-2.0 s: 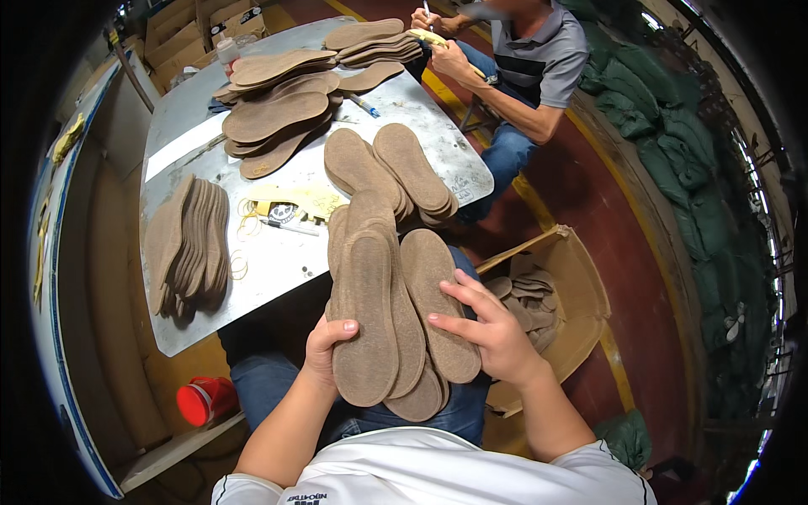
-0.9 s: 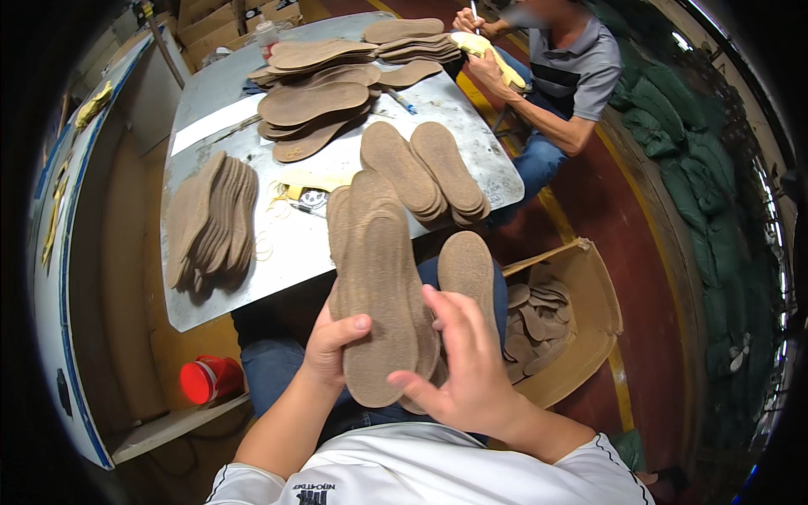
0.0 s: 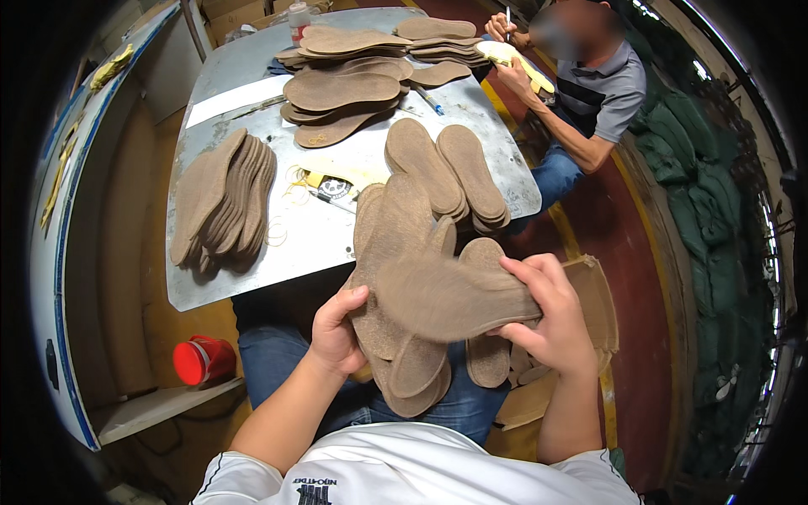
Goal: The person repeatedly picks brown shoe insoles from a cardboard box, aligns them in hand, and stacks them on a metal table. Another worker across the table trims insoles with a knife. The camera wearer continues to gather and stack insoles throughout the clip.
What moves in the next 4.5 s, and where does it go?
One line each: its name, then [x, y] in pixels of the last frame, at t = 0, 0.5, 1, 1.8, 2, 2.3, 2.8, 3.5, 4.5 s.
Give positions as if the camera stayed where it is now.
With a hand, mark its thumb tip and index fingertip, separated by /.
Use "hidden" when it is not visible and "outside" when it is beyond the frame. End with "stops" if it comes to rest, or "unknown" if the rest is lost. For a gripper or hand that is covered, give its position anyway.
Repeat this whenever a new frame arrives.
stack of brown insoles: [394, 284] [414, 295] [411, 295] [385, 295] [347, 273] [379, 282] [363, 261] [350, 264] [346, 304]
brown insole: [486, 331] [486, 331] [486, 331] [486, 331] [486, 331] [486, 331] [481, 304] [470, 166] hidden
brown insole: [461, 299] [457, 344] [523, 274] [459, 298] [513, 309] [501, 304] [489, 301] [474, 162] [457, 168]
left hand: [357, 287]/[388, 264] [386, 292]/[431, 277] [389, 297]/[429, 280] [360, 310]/[403, 274] [319, 310]/[367, 262] [355, 317]/[389, 267] [343, 300]/[372, 246] [329, 303]/[357, 250] [319, 276]/[366, 269]
right hand: [501, 329]/[506, 268] [497, 337]/[468, 306] [503, 339]/[539, 295] [476, 310]/[467, 305] [566, 291]/[577, 233] [493, 243]/[514, 210] [465, 342]/[517, 269] [467, 197]/[497, 153] [445, 288]/[442, 276]

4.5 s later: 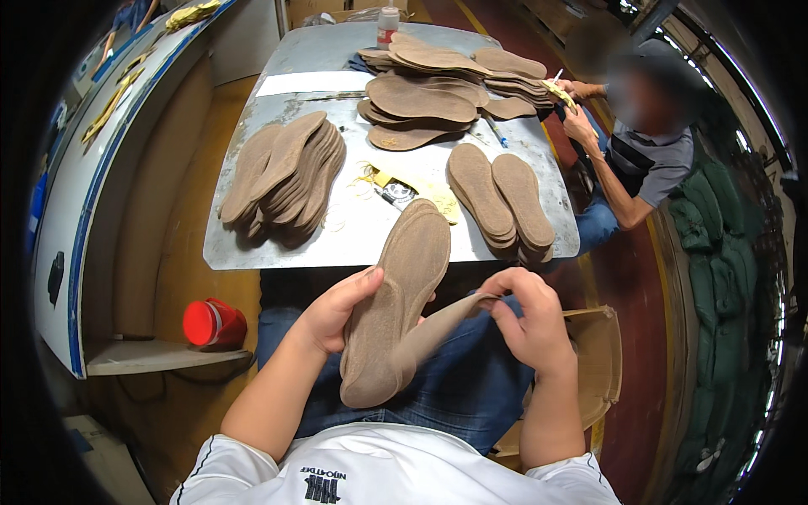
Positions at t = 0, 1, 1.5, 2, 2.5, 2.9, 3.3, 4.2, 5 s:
stack of brown insoles: [396, 300] [413, 336] [414, 320] [430, 290] [415, 303] [414, 348] [415, 348] [415, 352] [465, 283]
left hand: [379, 269]/[419, 273] [423, 291]/[445, 307] [409, 286]/[437, 283] [422, 302]/[435, 269] [402, 290]/[426, 265] [432, 315]/[449, 309] [411, 297]/[433, 313] [408, 264]/[450, 309] [453, 420]/[467, 392]
right hand: [491, 305]/[493, 293] [417, 377]/[388, 367] [453, 352]/[447, 313] [435, 326]/[484, 270] [462, 330]/[489, 270] [458, 357]/[413, 341] [468, 374]/[444, 329] [477, 357]/[469, 303] [470, 322]/[435, 306]

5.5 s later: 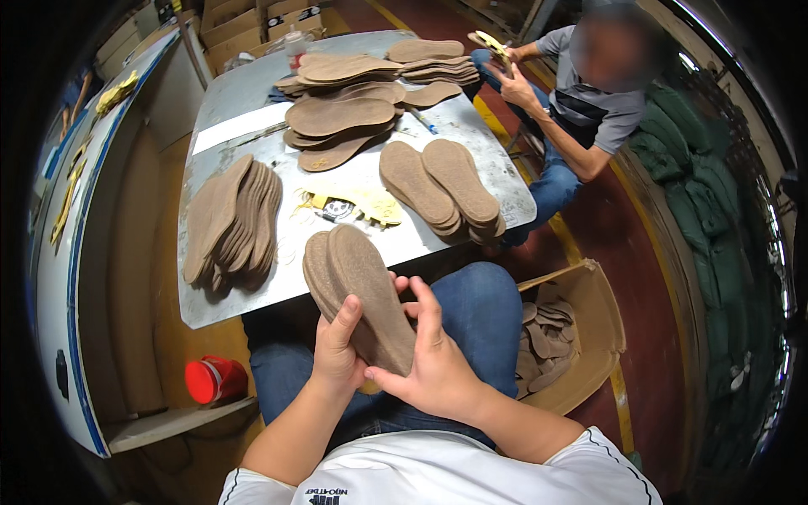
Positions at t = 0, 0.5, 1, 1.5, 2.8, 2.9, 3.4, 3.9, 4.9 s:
stack of brown insoles: [364, 303] [489, 202] [498, 184] [503, 190] stops
small bunch of brown insoles: hidden hidden hidden [537, 341] [514, 343] [501, 327] [504, 322] [490, 365] [546, 302]
left hand: [355, 305]/[386, 271] [396, 283]/[374, 238] [357, 276]/[351, 241] [346, 235]/[354, 186] [339, 218]/[335, 183] [338, 216]/[334, 182] [333, 215]/[332, 188] [334, 215]/[336, 191] [350, 225]/[342, 195]
right hand: [371, 369]/[402, 283] [479, 266]/[518, 191] [496, 223]/[514, 174] [531, 347]/[546, 341] [503, 357]/[510, 350] [505, 348]/[509, 335] [495, 338]/[497, 312] [498, 372]/[503, 360] [532, 330]/[546, 309]

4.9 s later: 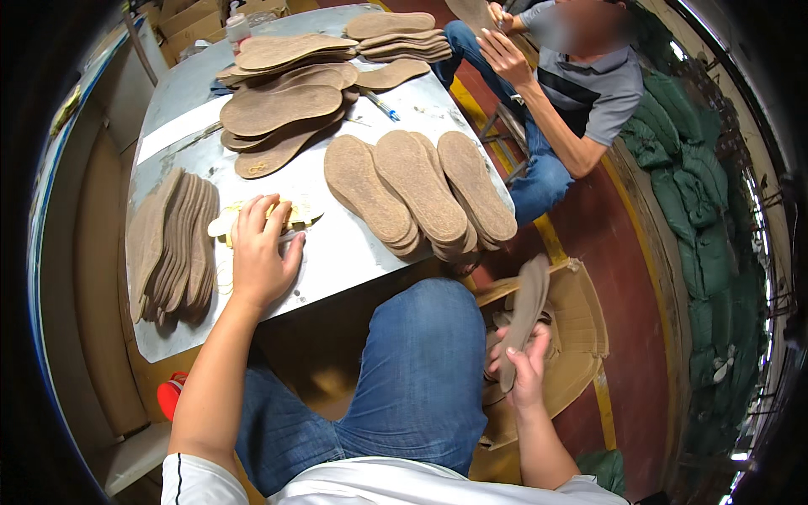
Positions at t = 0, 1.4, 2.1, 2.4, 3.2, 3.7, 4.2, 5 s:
small bunch of brown insoles: [524, 318] [476, 185] stops
large bunch of brown insoles: hidden hidden [483, 372] [458, 359] [465, 366] [458, 348] [458, 343] [471, 349]
left hand: [295, 237]/[284, 204] [269, 221]/[256, 180] stops
right hand: [508, 350]/[525, 324] [499, 368]/[494, 388] [473, 375]/[501, 376] [438, 363]/[474, 338] [463, 383]/[472, 378] [452, 365]/[461, 363] [441, 348]/[436, 344] [461, 351]/[467, 350]

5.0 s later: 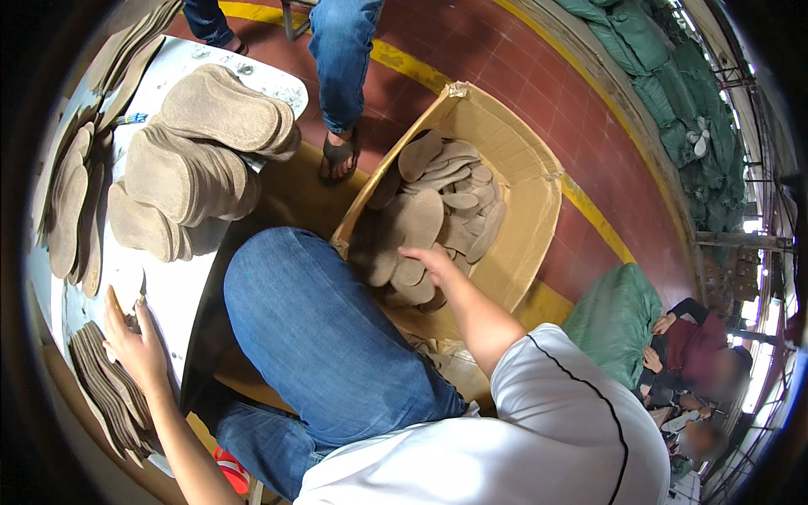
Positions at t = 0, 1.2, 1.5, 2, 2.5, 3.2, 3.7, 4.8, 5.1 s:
large bunch of brown insoles: [409, 240] [417, 235] [416, 237] [401, 236] [461, 235] [240, 406] [252, 397] [263, 403] [271, 396]
left hand: [133, 304]/[108, 287] [133, 303]/[107, 286] [133, 302]/[107, 286] [135, 299]/[108, 282] [139, 321]/[100, 314] [213, 449]/[237, 361] [203, 413]/[239, 340] [207, 384]/[238, 347] [214, 375]/[259, 329]
right hand: [397, 250]/[407, 242] [425, 246]/[451, 213] [423, 251]/[449, 217] [409, 258]/[427, 219] [468, 242]/[491, 200] [248, 414]/[203, 313] [318, 422]/[245, 363] [270, 416]/[255, 431] [289, 403]/[256, 414]

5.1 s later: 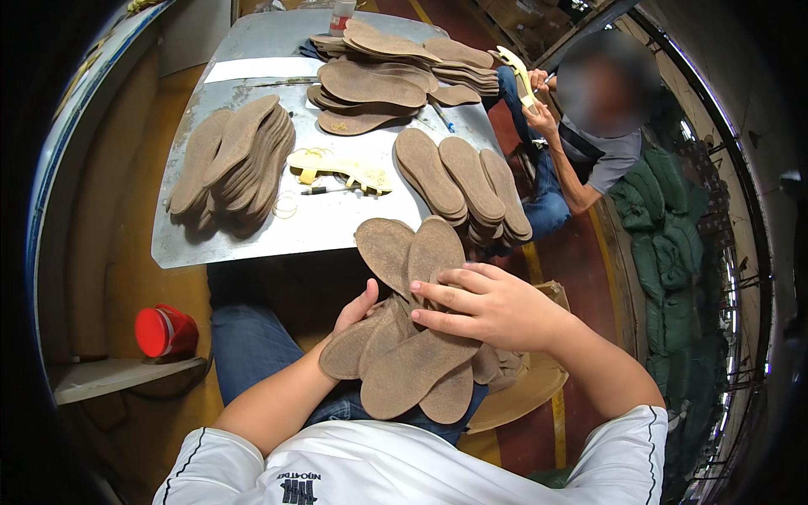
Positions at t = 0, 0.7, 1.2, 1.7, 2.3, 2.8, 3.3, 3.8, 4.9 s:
large bunch of brown insoles: [410, 322] [407, 302] [396, 290] [404, 286] [419, 307] [411, 308] [404, 307] [400, 302] [413, 306]
left hand: [364, 275]/[421, 290] [374, 277]/[430, 286] [390, 296]/[422, 279] [382, 303]/[404, 281] [363, 285]/[420, 292] [371, 275]/[417, 280] [371, 270]/[412, 278] [376, 270]/[421, 277] [376, 276]/[417, 278]
right hand: [458, 326]/[428, 315] [437, 332]/[482, 283] [416, 320]/[459, 275] [486, 289]/[471, 267] [471, 302]/[474, 300] [460, 301]/[428, 298] [514, 265]/[509, 228] [431, 311]/[456, 272] [474, 299]/[498, 262]

